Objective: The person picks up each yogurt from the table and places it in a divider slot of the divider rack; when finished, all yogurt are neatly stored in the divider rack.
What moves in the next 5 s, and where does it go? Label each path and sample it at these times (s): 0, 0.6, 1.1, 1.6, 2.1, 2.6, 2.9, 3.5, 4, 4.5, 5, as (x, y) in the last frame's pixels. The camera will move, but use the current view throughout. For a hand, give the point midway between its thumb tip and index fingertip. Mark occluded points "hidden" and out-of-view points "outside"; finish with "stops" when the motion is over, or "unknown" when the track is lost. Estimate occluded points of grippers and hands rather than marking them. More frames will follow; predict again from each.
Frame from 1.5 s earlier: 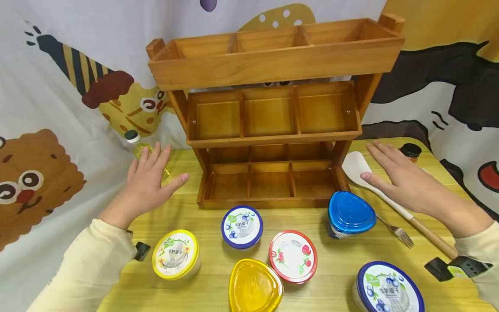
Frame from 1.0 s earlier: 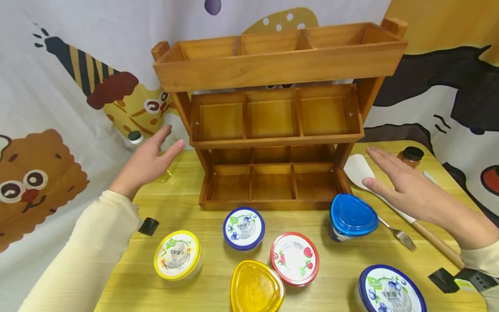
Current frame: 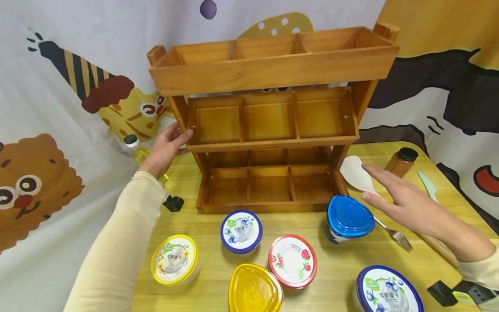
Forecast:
yogurt cup with blue triangular lid: (349, 219) (349, 219) (349, 219) (348, 218) (346, 217) (353, 211) (361, 194) (353, 179) (334, 173) (321, 172) (316, 176)
right hand: (365, 180) (357, 189) (354, 204) (347, 211) (346, 213) (352, 206) (364, 189) (356, 173) (338, 165) (324, 165) (318, 169)

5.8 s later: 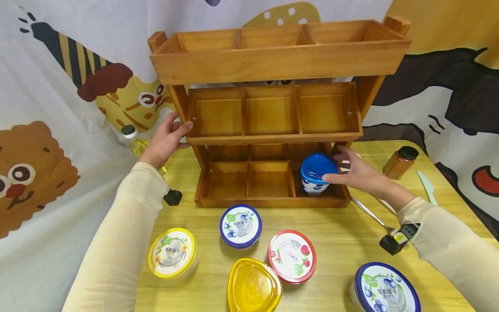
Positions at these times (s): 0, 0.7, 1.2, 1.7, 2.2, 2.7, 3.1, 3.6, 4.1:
right hand: (332, 161) (364, 178) (373, 223) (385, 253) (382, 268) (382, 276) (382, 280) (381, 281) (387, 273)

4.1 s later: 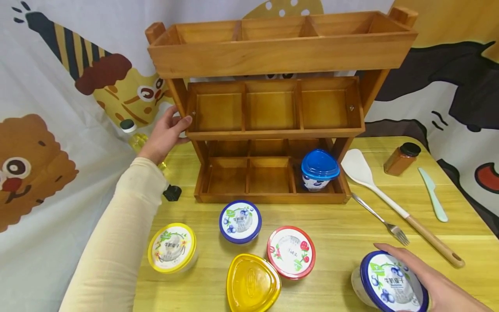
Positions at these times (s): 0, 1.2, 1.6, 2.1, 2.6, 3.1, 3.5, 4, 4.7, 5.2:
round blueberry yogurt cup: (391, 282) (348, 208) (316, 187) (293, 177) (277, 170) (271, 169) (268, 168) (268, 170) stops
right hand: (386, 270) (344, 206) (312, 184) (289, 174) (275, 165) (268, 163) (265, 163) (266, 165) (267, 162) (273, 162)

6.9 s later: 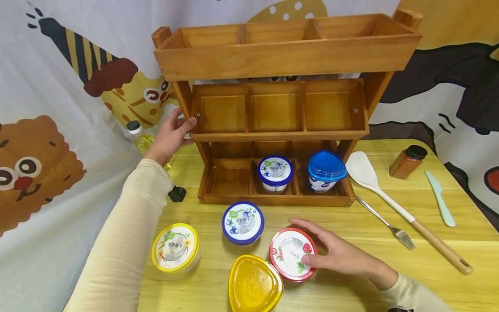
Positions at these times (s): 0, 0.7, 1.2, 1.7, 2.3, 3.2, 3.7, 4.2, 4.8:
red-rimmed strawberry yogurt cup: (293, 254) (293, 254) (293, 254) (295, 250) (307, 229) (282, 194) (254, 176) (234, 170) (228, 165)
right hand: (298, 240) (300, 250) (299, 251) (301, 248) (315, 227) (288, 190) (260, 171) (240, 166) (232, 160)

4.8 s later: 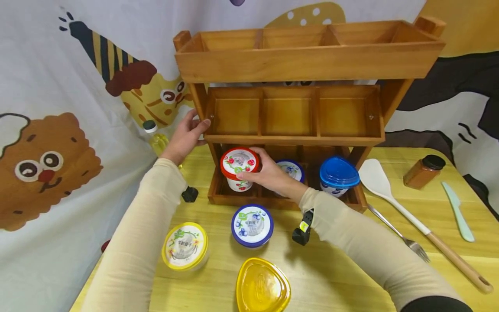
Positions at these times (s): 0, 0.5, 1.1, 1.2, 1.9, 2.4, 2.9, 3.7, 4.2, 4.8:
right hand: (244, 162) (240, 166) (238, 171) (238, 170) (239, 164) (245, 166) (261, 186) (267, 208) (266, 216) (259, 222)

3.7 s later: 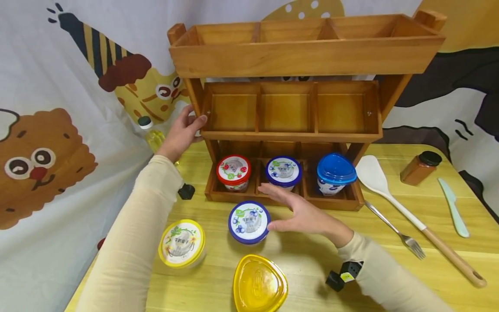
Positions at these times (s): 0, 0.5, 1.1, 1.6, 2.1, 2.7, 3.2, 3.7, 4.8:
round blueberry yogurt cup: (249, 223) (249, 223) (250, 223) (249, 223) (250, 223) (274, 205) (310, 183) (342, 168) (381, 110)
right hand: (265, 206) (264, 213) (256, 219) (252, 222) (253, 221) (280, 202) (318, 184) (353, 167) (392, 112)

